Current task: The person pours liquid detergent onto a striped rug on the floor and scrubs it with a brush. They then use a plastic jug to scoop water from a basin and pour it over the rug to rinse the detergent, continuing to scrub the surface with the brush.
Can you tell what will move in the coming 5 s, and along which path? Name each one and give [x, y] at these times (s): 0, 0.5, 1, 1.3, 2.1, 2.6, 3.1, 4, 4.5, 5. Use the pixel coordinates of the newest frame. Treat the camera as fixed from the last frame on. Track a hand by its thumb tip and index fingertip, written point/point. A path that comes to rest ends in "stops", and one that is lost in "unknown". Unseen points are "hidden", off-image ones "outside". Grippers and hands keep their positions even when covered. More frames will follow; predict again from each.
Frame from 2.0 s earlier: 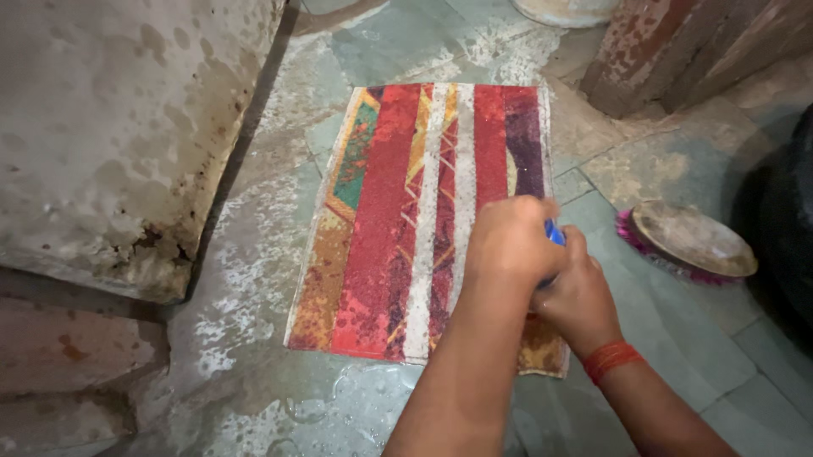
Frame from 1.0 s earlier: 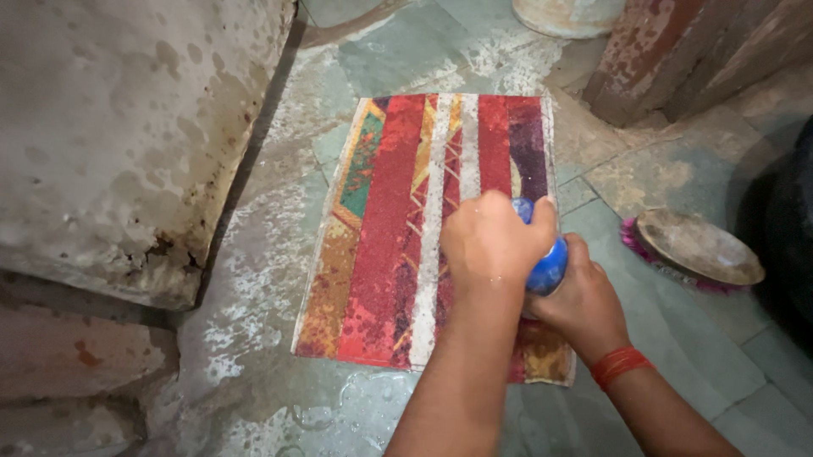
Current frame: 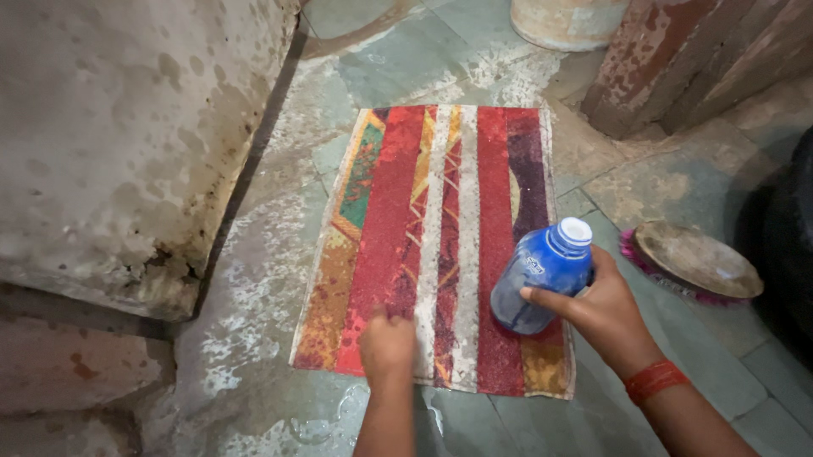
blue detergent bottle: [542, 277] [508, 281] [493, 273] [510, 261] [463, 285] [399, 255] [433, 227] [450, 217] [420, 268] [393, 264]
blue bottle cap: [413, 333] [380, 362] stops
left hand: [394, 317]/[386, 311] [436, 273]/[452, 285] [444, 251]/[446, 249] [503, 243]/[446, 199] [391, 269]/[413, 273] [332, 264]/[352, 262] [398, 206]/[366, 184] [437, 200]/[388, 152] [348, 261]/[374, 260] [319, 273]/[355, 264]
right hand: [528, 293]/[559, 248] [515, 296]/[525, 256] [605, 235]/[568, 246] [570, 269]/[547, 270] [563, 266]/[549, 264] [539, 240]/[527, 237] [535, 215]/[515, 219] [528, 220]/[500, 225] [537, 239]/[514, 245] [524, 303]/[507, 301]

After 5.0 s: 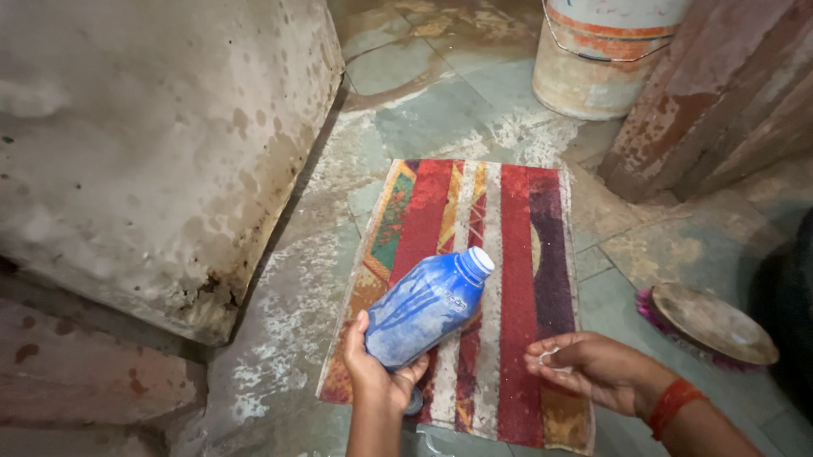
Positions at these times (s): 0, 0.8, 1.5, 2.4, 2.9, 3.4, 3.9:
blue detergent bottle: [426, 308] [351, 259] [367, 269] [394, 276] [454, 262] [480, 254] [461, 272]
left hand: [359, 313]/[389, 306] [294, 305]/[328, 282] [309, 308]/[340, 291] [326, 294]/[352, 286] [403, 245]/[388, 224] [470, 233]/[415, 194] [402, 252]/[406, 243]
right hand: [549, 355]/[532, 352] [494, 215]/[484, 213] [544, 217]/[532, 216] [531, 234]/[519, 220] [545, 207]/[525, 216] [529, 235]/[504, 240] [541, 238]/[520, 244]

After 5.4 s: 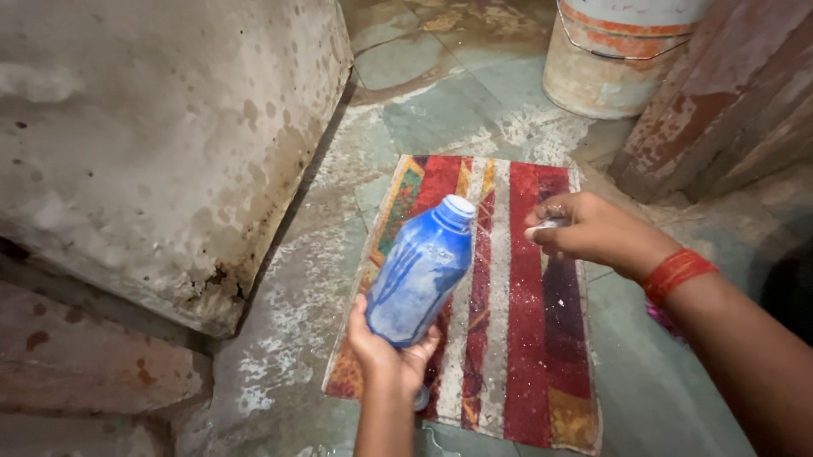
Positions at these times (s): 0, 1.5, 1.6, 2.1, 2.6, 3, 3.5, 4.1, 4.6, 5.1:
blue detergent bottle: [420, 273] [515, 309] [519, 309] [533, 307] [520, 317] [510, 324] [507, 324] [504, 324] [504, 318] [507, 315]
blue bottle cap: [420, 399] hidden hidden [526, 257] [545, 278] [566, 259] [554, 271] hidden hidden hidden
left hand: [357, 298]/[395, 288] [430, 381]/[415, 379] [436, 347]/[426, 350] [512, 225]/[507, 238] [546, 273]/[517, 262] [568, 255]/[536, 245] [561, 279]/[528, 257] [559, 291]/[540, 279] [561, 298]/[546, 283] [563, 289]/[550, 279]
right hand: [535, 238]/[534, 227] [527, 299]/[531, 269] [530, 303]/[534, 273] [596, 243]/[586, 244] [583, 297]/[569, 293] [559, 301]/[538, 304] [557, 308]/[539, 304] [559, 310]/[547, 311] [544, 316]/[545, 323] [545, 314]/[542, 323]

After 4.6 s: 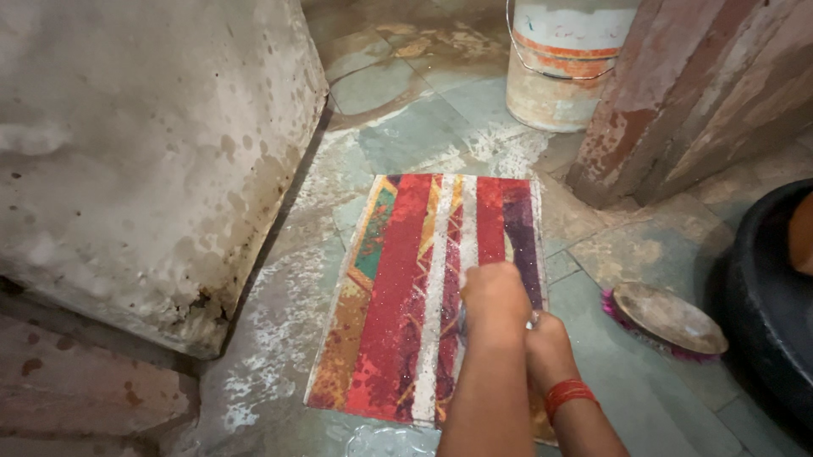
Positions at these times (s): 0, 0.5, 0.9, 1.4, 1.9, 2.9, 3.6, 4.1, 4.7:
left hand: [519, 302]/[506, 289] [520, 294]/[509, 285] [512, 299]/[499, 288] [515, 304]/[503, 289] [512, 308]/[504, 295] [521, 294]/[493, 283] [514, 309]/[497, 294] [511, 304]/[498, 289] [467, 301]/[454, 284]
right hand: [505, 320]/[508, 326] [505, 318]/[505, 327] [506, 319]/[507, 330] [502, 322]/[505, 334] [502, 322]/[503, 333] [499, 322]/[502, 332] [501, 329]/[500, 336] [494, 332]/[497, 338] [474, 332]/[481, 344]

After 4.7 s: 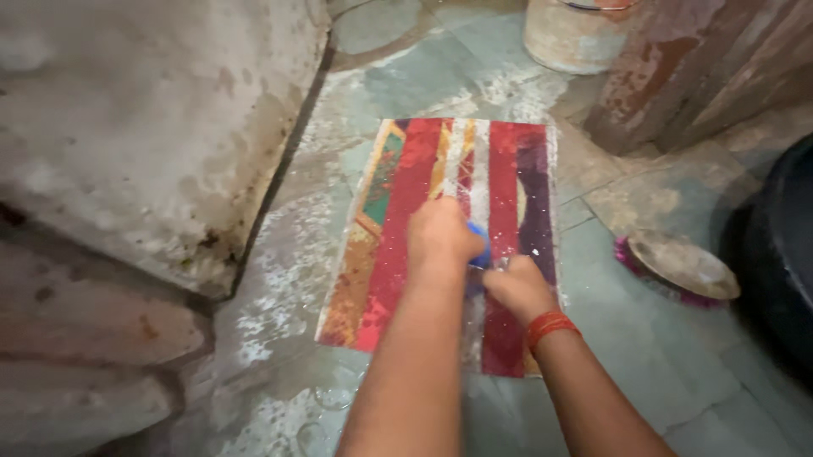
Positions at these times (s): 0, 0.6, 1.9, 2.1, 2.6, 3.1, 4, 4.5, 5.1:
blue detergent bottle: [474, 258] [276, 314] [226, 354] stops
peach plastic jug: hidden hidden hidden outside outside outside outside outside [729, 182]
left hand: [470, 239]/[457, 223] [273, 288]/[254, 281] [514, 201]/[505, 181] [635, 214]/[624, 189] outside outside outside outside [634, 182]/[616, 162]
right hand: [475, 271]/[482, 283] [302, 275]/[290, 270] [598, 213]/[587, 218] [685, 205]/[666, 210] outside outside outside outside [732, 171]/[719, 172]

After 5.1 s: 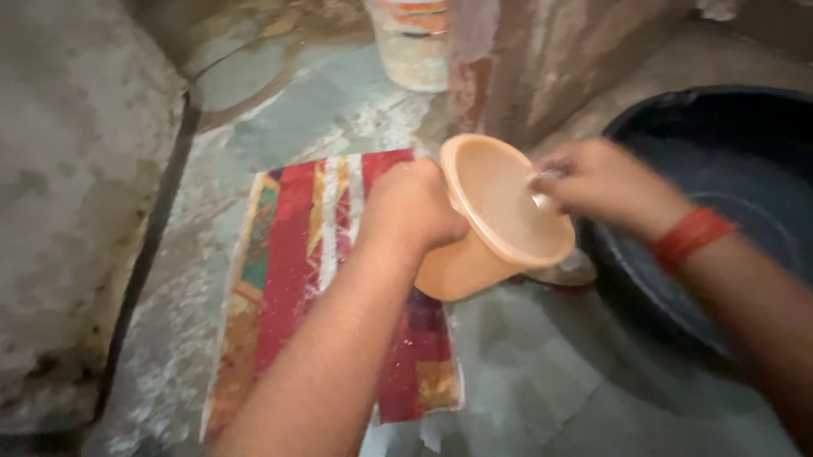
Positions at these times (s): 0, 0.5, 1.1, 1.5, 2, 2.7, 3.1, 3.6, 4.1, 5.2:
peach plastic jug: [489, 221] [391, 257] [300, 257] [294, 253] [315, 225] [192, 255] [176, 260] [177, 304] [199, 314] [155, 263]
left hand: [450, 218]/[437, 201] [407, 263]/[406, 243] [328, 252]/[327, 236] [296, 253]/[295, 241] [257, 237]/[238, 224] [281, 227]/[270, 219] [178, 239]/[181, 224] [191, 286]/[195, 268] [258, 306]/[259, 295] [247, 254]/[244, 238]
right hand: [536, 187]/[534, 187] [424, 249]/[424, 249] [384, 241]/[385, 253] [382, 217]/[387, 205] [411, 244]/[410, 235] [379, 257]/[369, 260] [344, 259]/[342, 274] [406, 348]/[419, 313] [340, 367]/[342, 339] [343, 278]/[338, 280]

